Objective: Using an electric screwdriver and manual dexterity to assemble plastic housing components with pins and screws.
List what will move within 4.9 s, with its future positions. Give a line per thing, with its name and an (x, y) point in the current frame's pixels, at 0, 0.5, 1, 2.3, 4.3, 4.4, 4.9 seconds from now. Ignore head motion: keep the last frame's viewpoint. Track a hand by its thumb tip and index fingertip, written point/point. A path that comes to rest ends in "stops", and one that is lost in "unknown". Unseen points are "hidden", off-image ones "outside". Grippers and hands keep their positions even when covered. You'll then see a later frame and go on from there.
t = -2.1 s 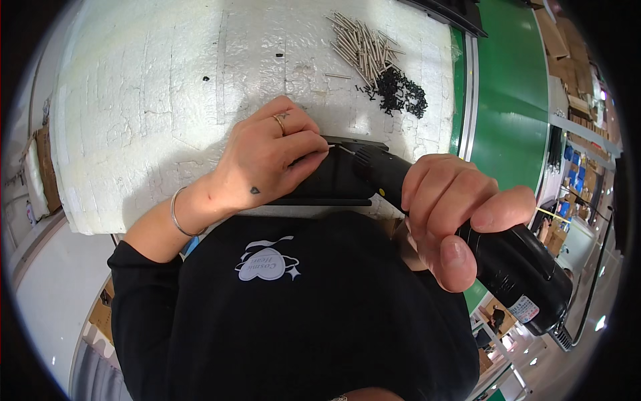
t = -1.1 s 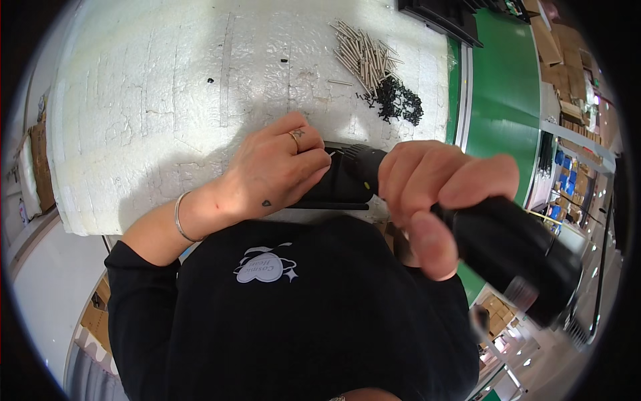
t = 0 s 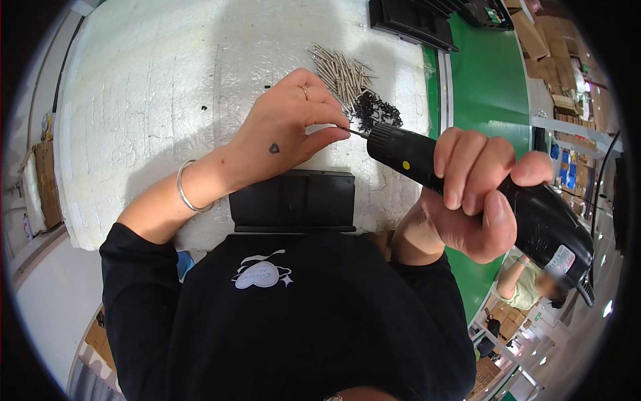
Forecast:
black electric screwdriver: (476, 190) (478, 204) (478, 205) (403, 235) (467, 208) (469, 216) (461, 241)
silver metal pin: hidden hidden hidden (283, 179) (284, 195) stops
left hand: (340, 137)/(345, 123) (342, 144)/(346, 134) (332, 113)/(338, 98) (269, 189)/(278, 178) (331, 150)/(342, 138) (330, 153)/(340, 141) (330, 180)/(339, 167)
right hand: (498, 213)/(528, 175) (497, 234)/(530, 199) (481, 220)/(516, 186) (375, 263)/(424, 233) (479, 226)/(522, 191) (488, 239)/(522, 210) (452, 273)/(497, 244)

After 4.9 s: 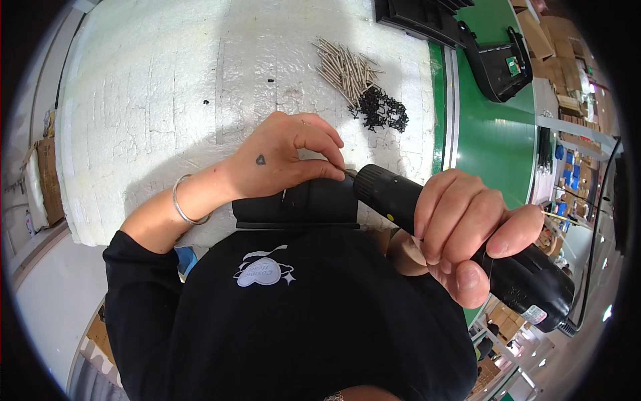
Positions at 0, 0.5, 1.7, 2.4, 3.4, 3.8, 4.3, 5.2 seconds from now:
black electric screwdriver: (466, 239) (478, 225) (421, 240) (401, 247) (501, 190) (502, 206) (497, 234) (480, 161)
black plastic housing: (296, 203) (296, 203) (296, 203) (296, 203) (234, 94) (231, 42) (195, 48) (195, 48)
black plastic housing: (417, 20) (417, 20) (417, 20) (417, 20) (417, 20) (417, 20) (423, 25) (311, 190)
silver metal pin: hidden hidden (301, 178) (304, 181) hidden hidden hidden (195, 31)
left hand: (333, 175)/(342, 162) (319, 73)/(321, 74) (286, 190)/(291, 179) (294, 197)/(298, 189) (209, 135)/(240, 85) (254, 54)/(269, 2) (416, 34)/outside (302, 184)/(318, 148)
right hand: (456, 272)/(502, 242) (479, 243)/(510, 212) (404, 267)/(452, 234) (350, 263)/(400, 239) (528, 197)/(543, 171) (510, 202)/(521, 182) (500, 231)/(513, 210) (476, 142)/(494, 127)

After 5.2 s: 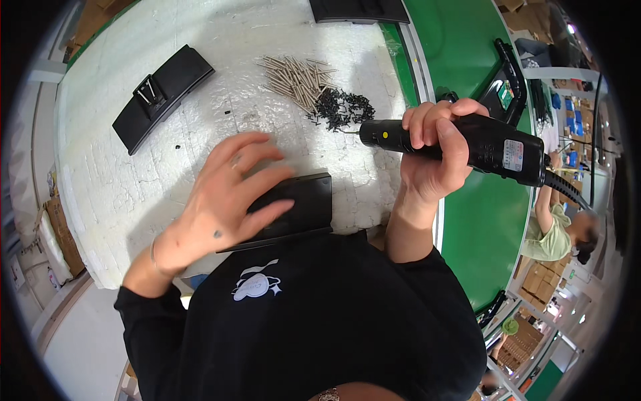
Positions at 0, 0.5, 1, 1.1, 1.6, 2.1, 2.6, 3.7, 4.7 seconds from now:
black electric screwdriver: (453, 142) (481, 180) (470, 189) (467, 201) (452, 199) (466, 209) (374, 248) (322, 257) (303, 255)
black plastic housing: (285, 211) (271, 216) stops
silver metal pin: hidden hidden hidden hidden hidden (279, 63) (256, 196) (264, 198) (263, 197)
left hand: (280, 205)/(286, 169) (345, 134)/(353, 126) (344, 144)/(340, 138) (340, 146)/(338, 140) (320, 144)/(331, 130) (275, 61)/(276, 59) (246, 207)/(246, 200) (257, 212)/(257, 205) (259, 212)/(255, 205)
right hand: (443, 123)/(461, 100) (503, 182)/(517, 148) (491, 209)/(520, 171) (471, 222)/(512, 186) (454, 218)/(491, 177) (468, 221)/(499, 184) (375, 309)/(412, 260) (312, 301)/(344, 266) (286, 301)/(323, 275)

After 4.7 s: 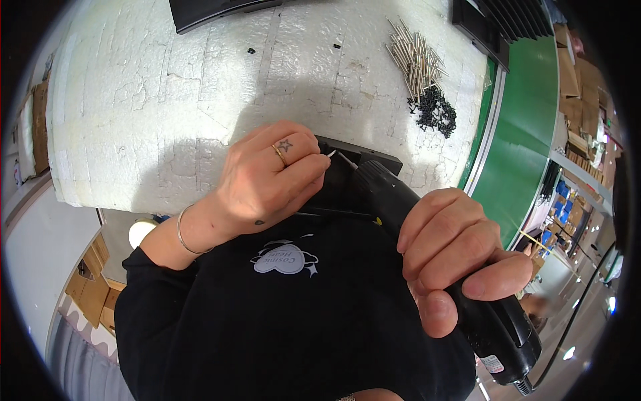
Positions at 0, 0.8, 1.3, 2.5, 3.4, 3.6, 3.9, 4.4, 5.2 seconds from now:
black electric screwdriver: (453, 261) (447, 255) (476, 252) (526, 195) (534, 244) (531, 236) (529, 242) (513, 264) (474, 271)
silver metal pin: (330, 154) (331, 159) (325, 158) (333, 172) (333, 172) (333, 172) (333, 172) (333, 172) hidden
left hand: (311, 168)/(321, 161) (321, 179)/(323, 173) (319, 177)/(317, 176) (396, 121)/(405, 112) (418, 158)/(418, 138) (427, 95)/(429, 83) (390, 22)/(392, 19) (364, 92)/(379, 87) (322, 167)/(335, 159)
right hand: (414, 305)/(470, 285) (391, 291)/(465, 270) (439, 289)/(497, 269) (528, 188)/(550, 171) (530, 264)/(556, 251) (533, 252)/(558, 236) (530, 255)/(555, 239) (511, 287)/(541, 275) (443, 303)/(492, 284)

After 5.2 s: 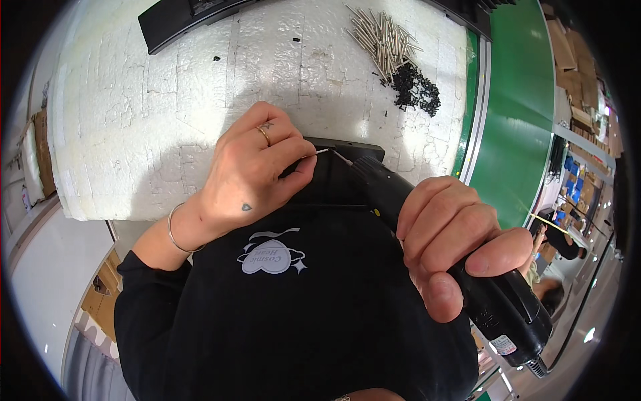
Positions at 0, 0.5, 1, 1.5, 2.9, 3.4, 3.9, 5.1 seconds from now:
black electric screwdriver: (456, 251) (451, 254) (437, 263) (497, 181) (518, 258) (511, 261) (518, 245) (458, 183)
black plastic housing: (320, 178) (320, 178) (320, 178) (321, 179) (332, 151) (306, 145) stops
left hand: (300, 159)/(308, 149) (306, 160)/(311, 154) (311, 171)/(304, 171) (289, 210)/(314, 163) (363, 146)/(378, 138) (361, 147)/(378, 138) (339, 9)/(339, 4) (273, 135)/(277, 125)
right hand: (420, 291)/(480, 266) (389, 274)/(456, 254) (372, 265)/(439, 246) (496, 164)/(522, 147) (522, 305)/(557, 281) (508, 309)/(544, 291) (519, 271)/(549, 251) (428, 211)/(492, 160)

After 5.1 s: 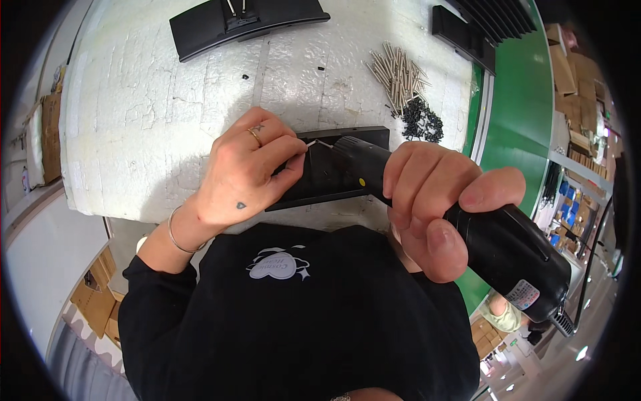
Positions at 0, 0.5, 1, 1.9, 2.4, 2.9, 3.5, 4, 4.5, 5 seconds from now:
black electric screwdriver: (456, 213) (439, 206) (530, 235) (515, 175) (525, 217) (517, 222) (516, 236) (470, 266) (461, 256) (452, 270)
black plastic housing: (320, 168) (320, 168) (342, 168) (343, 197) stops
silver metal pin: (311, 144) (314, 147) (319, 155) (327, 182) (327, 182) (327, 182) (327, 182) hidden hidden hidden
left hand: (293, 156)/(298, 147) (305, 167)/(307, 159) (306, 176)/(312, 160) (376, 129)/(381, 112) (390, 146)/(388, 130) (396, 124)/(401, 107) (378, 101)/(383, 101) (319, 179)/(330, 170) (325, 176)/(328, 172) (327, 183)/(331, 178)
right hand: (431, 233)/(482, 196) (350, 213)/(417, 173) (537, 244)/(586, 210) (532, 154)/(539, 150) (552, 237)/(563, 217) (525, 229)/(547, 212) (530, 243)/(545, 228) (455, 299)/(496, 273) (447, 280)/(488, 256) (386, 279)/(445, 267)

